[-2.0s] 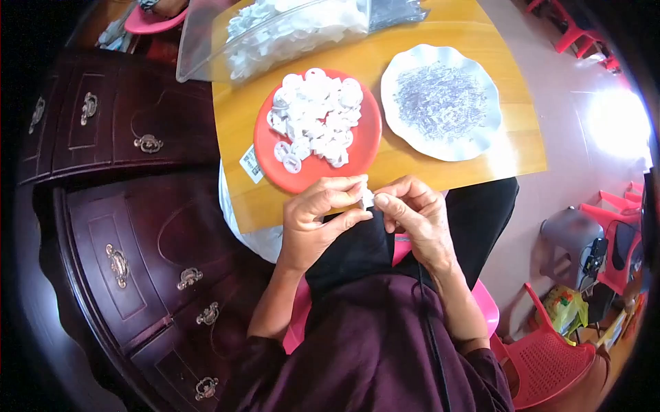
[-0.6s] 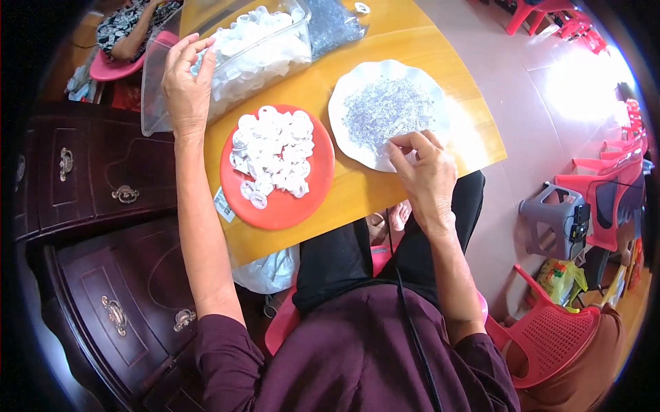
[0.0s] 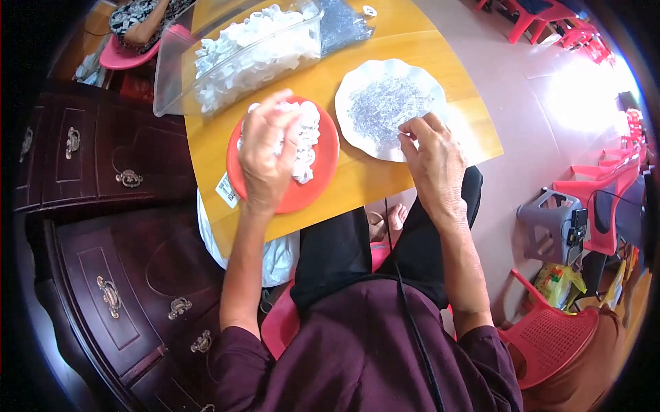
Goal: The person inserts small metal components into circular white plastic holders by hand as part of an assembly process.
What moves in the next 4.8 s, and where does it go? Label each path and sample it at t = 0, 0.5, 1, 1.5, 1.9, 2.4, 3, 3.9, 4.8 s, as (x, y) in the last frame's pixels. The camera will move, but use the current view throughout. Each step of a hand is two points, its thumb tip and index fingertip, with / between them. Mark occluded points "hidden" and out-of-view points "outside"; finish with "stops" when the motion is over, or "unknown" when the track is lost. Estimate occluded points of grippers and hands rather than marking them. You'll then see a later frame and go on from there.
white round plastic holder: hidden hidden (284, 168) (284, 168) (284, 168) (284, 168) (284, 168) (307, 195) (311, 194)
small metal wire component: (403, 134) (350, 172) (323, 202) (326, 202) (323, 207) (324, 208) (327, 197) stops
left hand: (292, 123)/(301, 108) (320, 191)/(321, 174) (313, 206)/(313, 200) (296, 201)/(314, 202) (312, 206)/(321, 208) (316, 209)/(318, 205) (284, 181)/(274, 166) (314, 208)/(299, 183) (310, 211)/(302, 182)
right hand: (405, 138)/(407, 135) (361, 175)/(360, 175) (333, 206)/(336, 201) (336, 208)/(340, 204) (332, 213)/(335, 204) (333, 213)/(335, 205) (338, 197)/(337, 196) (327, 210)/(328, 202) (336, 205)/(335, 198)

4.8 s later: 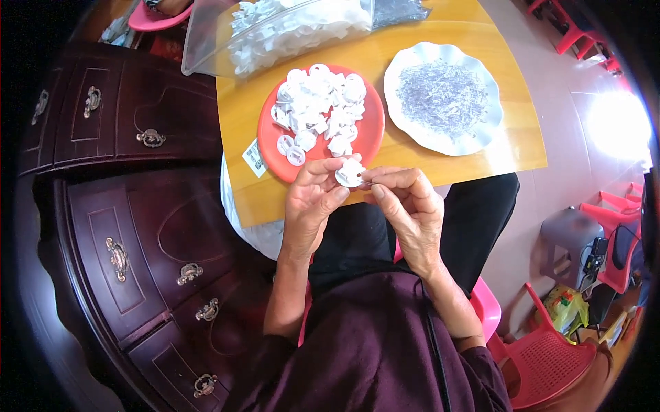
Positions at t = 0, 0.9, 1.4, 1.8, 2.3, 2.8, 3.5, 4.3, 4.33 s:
white round plastic holder: (350, 173) (353, 191) (349, 172) (348, 175) (345, 174) (350, 176) (357, 182) (377, 176) (381, 170)
left hand: (345, 191)/(340, 158) (337, 196)/(350, 171) (343, 186)/(333, 161) (343, 188)/(329, 170) (341, 187)/(337, 156) (347, 190)/(342, 160) (351, 200)/(348, 169) (371, 195)/(372, 170) (374, 188)/(376, 162)
right hand: (376, 190)/(375, 182) (372, 192)/(372, 184) (369, 189)/(370, 180) (371, 186)/(373, 181) (371, 185)/(372, 183) (371, 186)/(372, 183) (377, 183)/(375, 181) (392, 176)/(388, 177) (394, 171)/(391, 172)

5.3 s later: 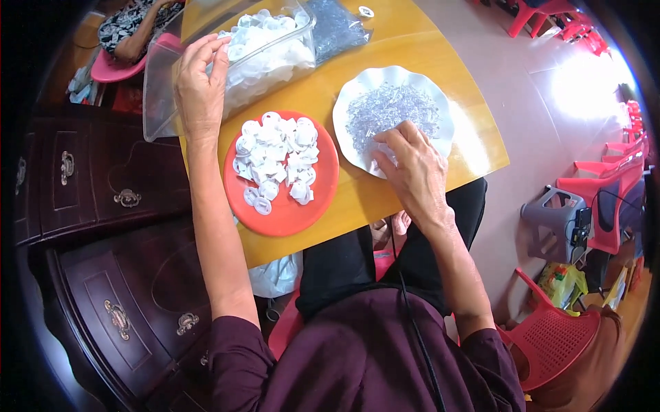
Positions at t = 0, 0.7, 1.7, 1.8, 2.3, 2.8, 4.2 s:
white round plastic holder: (301, 193) (301, 193) (301, 193) (301, 193) (301, 191) (310, 208) (316, 214)
small metal wire component: hidden (394, 133) (330, 231) (329, 226) (339, 219) (321, 221) (330, 215)
left hand: (225, 47)/(225, 39) (217, 53)/(218, 39) (324, 234)/(324, 232) (318, 229)/(318, 227) (298, 198)/(289, 189) (315, 218)/(303, 203) (324, 223)/(303, 195)
right hand: (379, 154)/(383, 145) (401, 140)/(400, 133) (340, 233)/(344, 224) (340, 231)/(344, 224) (347, 221)/(350, 220) (329, 225)/(332, 215) (338, 220)/(338, 213)

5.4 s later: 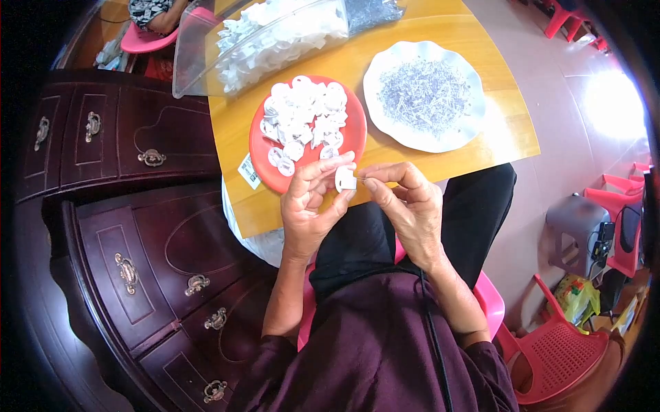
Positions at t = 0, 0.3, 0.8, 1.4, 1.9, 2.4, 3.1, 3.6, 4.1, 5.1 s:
white round plastic holder: (345, 179) (349, 179) (360, 182) (367, 181) (339, 67) hidden hidden hidden hidden hidden
small metal wire component: hidden hidden hidden hidden hidden hidden hidden hidden (400, 112) (352, 183)
left hand: (351, 191)/(335, 158) (355, 192)/(339, 159) (361, 198)/(351, 163) (365, 202)/(363, 176) (331, 87)/(331, 62) (387, 105)/(379, 94) (408, 114)/(394, 110) (406, 108)/(396, 106) (393, 118)/(391, 111) (340, 191)/(342, 186)
right hand: (369, 183)/(371, 177) (370, 183)/(371, 177) (379, 182)/(376, 177) (383, 183)/(381, 182) (403, 140)/(404, 133) (423, 140)/(424, 135) (417, 150)/(418, 144) (422, 155)/(423, 149) (423, 153)/(423, 148) (362, 183)/(362, 188)

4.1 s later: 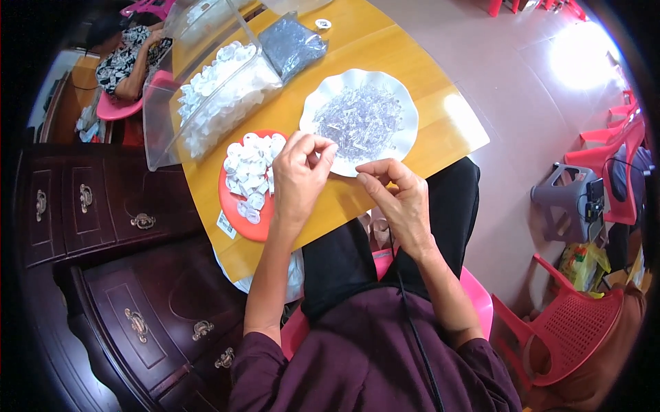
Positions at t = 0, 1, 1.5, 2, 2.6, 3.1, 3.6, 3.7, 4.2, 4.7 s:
white round plastic holder: (282, 200) (282, 200) (284, 201) (289, 222) (289, 226) (291, 227) (300, 227) (301, 226) (310, 225) (303, 174)
small metal wire component: (336, 145) (309, 220) (318, 213) (305, 224) (306, 226) (307, 226) (314, 224) (316, 223) hidden hidden
left hand: (331, 152)/(327, 147) (301, 228)/(299, 224) (294, 202)/(281, 194) (288, 235)/(283, 201) (292, 237)/(288, 204) (294, 238)/(290, 206) (306, 240)/(298, 210) (307, 239)/(299, 209) (318, 240)/(308, 208) (301, 184)/(297, 160)
right hand: (362, 178)/(363, 173) (316, 218)/(319, 221) (326, 210)/(326, 213) (312, 226)/(313, 221) (313, 230)/(313, 220) (315, 230)/(315, 222) (320, 229)/(319, 220) (322, 227)/(321, 219) (330, 222)/(330, 221) (336, 198)/(334, 186)

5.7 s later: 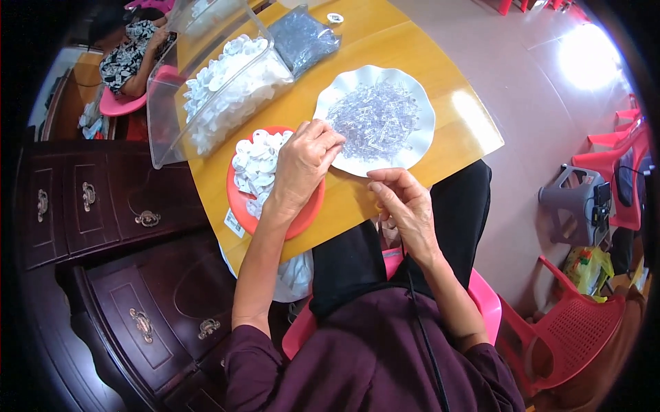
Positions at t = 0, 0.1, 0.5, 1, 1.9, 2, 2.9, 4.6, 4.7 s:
white round plastic holder: (296, 185) (296, 185) (296, 185) (296, 185) (296, 185) (296, 185) (296, 185) (304, 216) (305, 217)
small metal wire component: hidden hidden (350, 145) (364, 146) (329, 210) (325, 216) (336, 211) (318, 216) (319, 215)
left hand: (337, 148)/(341, 138) (336, 148)/(340, 139) (340, 149)/(341, 142) (354, 155)/(356, 143) (323, 216)/(318, 210) (319, 220)/(314, 216) (300, 192)/(292, 183) (315, 227)/(297, 202) (316, 227)/(299, 201)
right hand: (376, 184)/(371, 176) (375, 185)/(370, 177) (370, 170)/(369, 157) (370, 155)/(373, 151) (335, 211)/(337, 211) (330, 219)/(333, 214) (342, 213)/(346, 211) (324, 219)/(325, 215) (325, 219)/(326, 214)

